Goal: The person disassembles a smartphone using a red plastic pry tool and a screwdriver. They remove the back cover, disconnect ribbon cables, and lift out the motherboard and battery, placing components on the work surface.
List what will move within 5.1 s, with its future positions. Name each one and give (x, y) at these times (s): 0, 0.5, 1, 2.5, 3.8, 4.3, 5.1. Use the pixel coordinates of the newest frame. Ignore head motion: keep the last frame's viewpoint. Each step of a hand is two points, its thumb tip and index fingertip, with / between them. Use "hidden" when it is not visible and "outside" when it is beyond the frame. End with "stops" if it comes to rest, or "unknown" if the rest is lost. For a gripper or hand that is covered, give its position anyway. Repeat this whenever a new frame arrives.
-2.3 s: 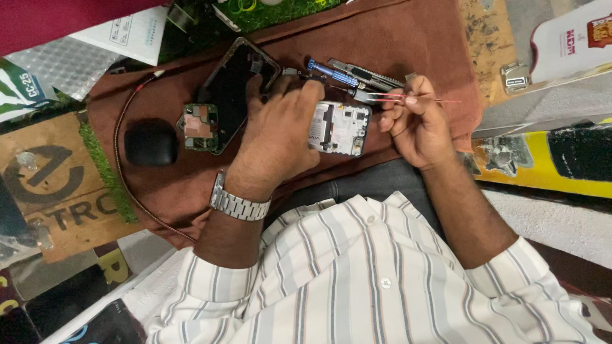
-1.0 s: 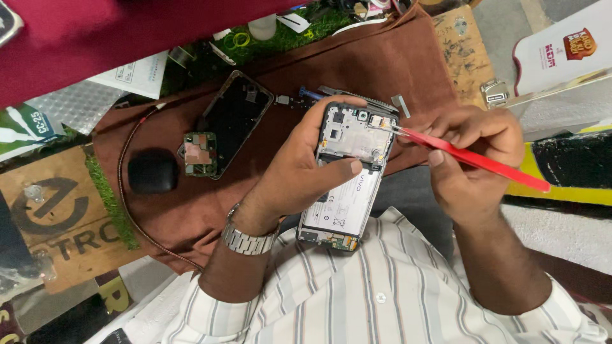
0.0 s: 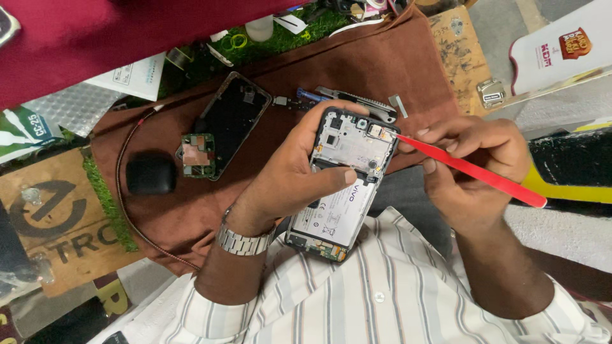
opened smartphone body with exposed battery: (341, 184) (340, 188) (328, 191) (325, 203) (330, 207) stops
red tweezers: (471, 170) (465, 182) (475, 189) (463, 177) (461, 153) (455, 151) (444, 148)
left hand: (355, 177)/(363, 113) (354, 184)/(364, 119) (340, 194)/(362, 137) (336, 202)/(362, 147) (346, 206)/(372, 160) (341, 206)/(369, 164) (350, 210)/(377, 171)
right hand: (430, 153)/(462, 145) (424, 166)/(452, 161) (426, 178)/(446, 171) (413, 171)/(426, 167) (422, 167)/(433, 162) (419, 167)/(430, 157) (415, 175)/(425, 160)

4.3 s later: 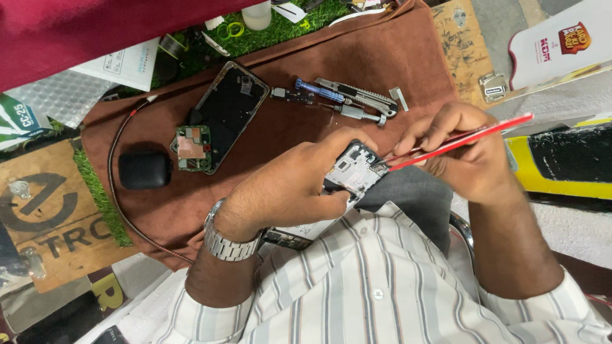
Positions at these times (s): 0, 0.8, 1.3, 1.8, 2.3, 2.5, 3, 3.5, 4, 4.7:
opened smartphone body with exposed battery: (329, 198) (332, 201) (330, 200) (324, 191) (300, 171) (297, 169) (296, 163) (299, 166) stops
red tweezers: (457, 142) (446, 139) (450, 143) (458, 107) (425, 124) (399, 142) (381, 174) (374, 178) (374, 180) (381, 164)
left hand: (341, 199)/(370, 156) (350, 203)/(378, 162) (346, 203)/(375, 158) (341, 191)/(368, 128) (320, 156)/(322, 106) (311, 163)/(309, 114) (327, 152)/(332, 126) (326, 149)/(329, 136) stops
right hand: (420, 159)/(432, 149) (416, 167)/(427, 152) (418, 168)/(430, 157) (445, 123)/(450, 112) (405, 123)/(406, 118) (380, 141)/(372, 136) (366, 177)/(359, 161) (362, 178)/(355, 163) (363, 179)/(355, 165) (370, 165)/(360, 153)

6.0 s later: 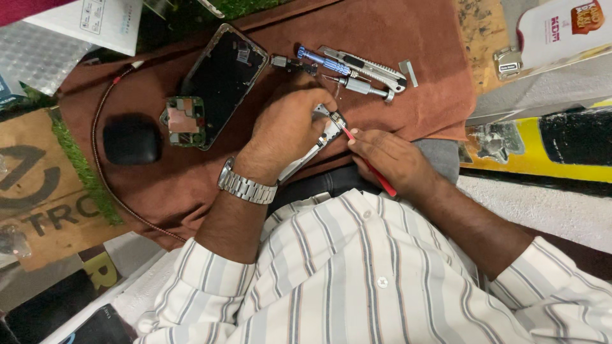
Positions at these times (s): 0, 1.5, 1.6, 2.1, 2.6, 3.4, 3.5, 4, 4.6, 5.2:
red tweezers: (368, 162) (387, 134) (385, 134) (383, 138) (381, 139) (383, 139) (383, 138) (388, 135) (387, 139) (384, 139)
left hand: (328, 124)/(331, 110) (219, 68)/(217, 55) (238, 74)/(237, 62) (278, 86)/(273, 81) (285, 111)/(282, 93) (302, 146)/(305, 118) (303, 148)/(305, 117) (301, 158)/(323, 118) (309, 146)/(320, 121) (309, 147)/(319, 122)
right hand: (357, 158)/(352, 142) (376, 127)/(376, 119) (374, 128)/(375, 120) (370, 133)/(372, 123) (367, 136)/(370, 123) (371, 136)/(371, 124) (371, 137)/(370, 124) (375, 135)/(371, 125) (372, 143)/(372, 129) (371, 144)/(369, 136)

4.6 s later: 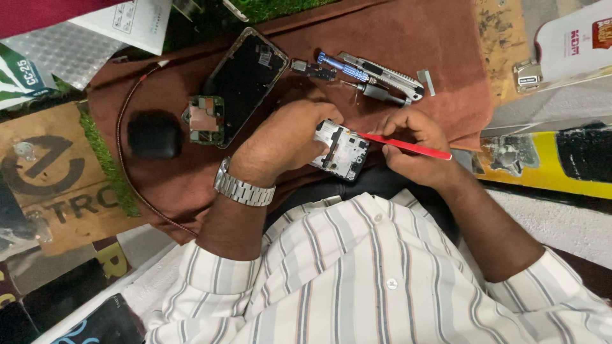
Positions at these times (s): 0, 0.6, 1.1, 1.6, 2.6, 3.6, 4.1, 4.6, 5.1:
red tweezers: (402, 145) (399, 145) (396, 148) (399, 139) (403, 135) (403, 133) (404, 132) (405, 133) (400, 134)
left hand: (325, 148)/(337, 124) (325, 149)/(336, 126) (325, 164)/(339, 119) (322, 170)/(337, 126) stops
right hand: (386, 148)/(388, 135) (386, 149)/(385, 141) (383, 151)/(382, 144) (385, 144)/(388, 137) (389, 139)/(393, 132) (386, 139)/(392, 132) stops

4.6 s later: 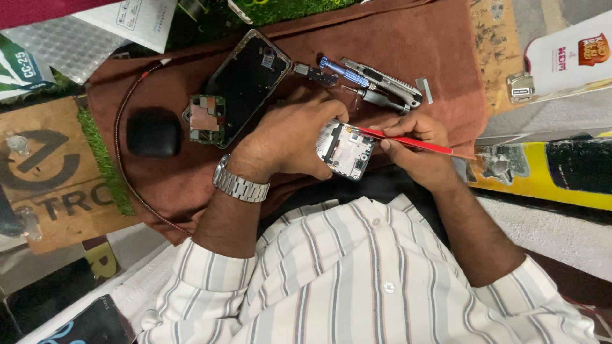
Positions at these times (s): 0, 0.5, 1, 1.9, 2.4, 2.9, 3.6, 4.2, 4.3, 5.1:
opened smartphone body with exposed battery: (321, 140) (321, 140) (322, 140) (324, 89) (321, 108) (328, 117) (339, 115) (339, 107) stops
red tweezers: (403, 140) (397, 140) (399, 138) (416, 112) (418, 120) (388, 158) (393, 161) (378, 152) (383, 153) (376, 155)
left hand: (324, 174)/(339, 125) (323, 176)/(340, 126) (325, 174)/(340, 124) (324, 82)/(337, 80) (286, 59)/(342, 57) (294, 74)/(331, 86) (310, 73)/(339, 93) (313, 72)/(355, 80) (314, 73)/(356, 81) (311, 75)/(346, 93)
right hand: (385, 143)/(391, 136) (383, 141)/(386, 136) (386, 134)/(388, 131) (426, 99)/(416, 99) (425, 112)/(412, 104) (370, 157)/(362, 140) (370, 155)/(363, 143) (363, 150)/(362, 128) (369, 149)/(367, 129) (363, 143)/(368, 135)

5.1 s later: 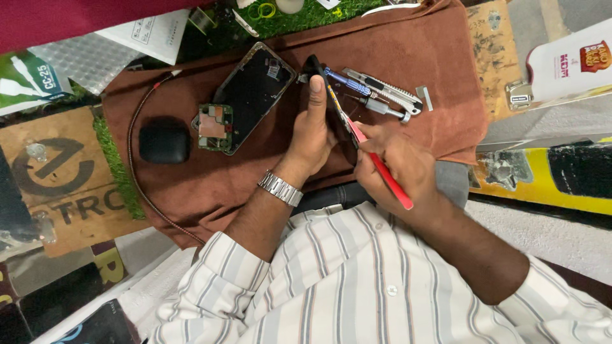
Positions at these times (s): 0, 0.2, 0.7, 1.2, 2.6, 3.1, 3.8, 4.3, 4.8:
opened smartphone body with exposed battery: (338, 115) (339, 115) (338, 115) (335, 116) (339, 118) (344, 120) (356, 127) (353, 121) (351, 118)
red tweezers: (378, 161) (378, 162) (372, 161) (371, 161) (371, 161) (381, 160) (406, 158) (403, 160) (394, 162)
left hand: (314, 84)/(349, 101) (314, 82)/(348, 103) (312, 82)/(348, 91) (313, 82)/(339, 103) (337, 119)/(361, 110) (345, 119)/(362, 113) (360, 138)/(367, 98) (362, 134)/(360, 96) (362, 127)/(357, 104)
right hand: (365, 150)/(370, 142) (363, 151)/(373, 143) (356, 154)/(366, 147) (354, 157)/(361, 149) (360, 157)/(362, 153) (366, 155)/(372, 150) (395, 152)/(405, 144) (394, 154)/(399, 147) (381, 152)/(389, 147)

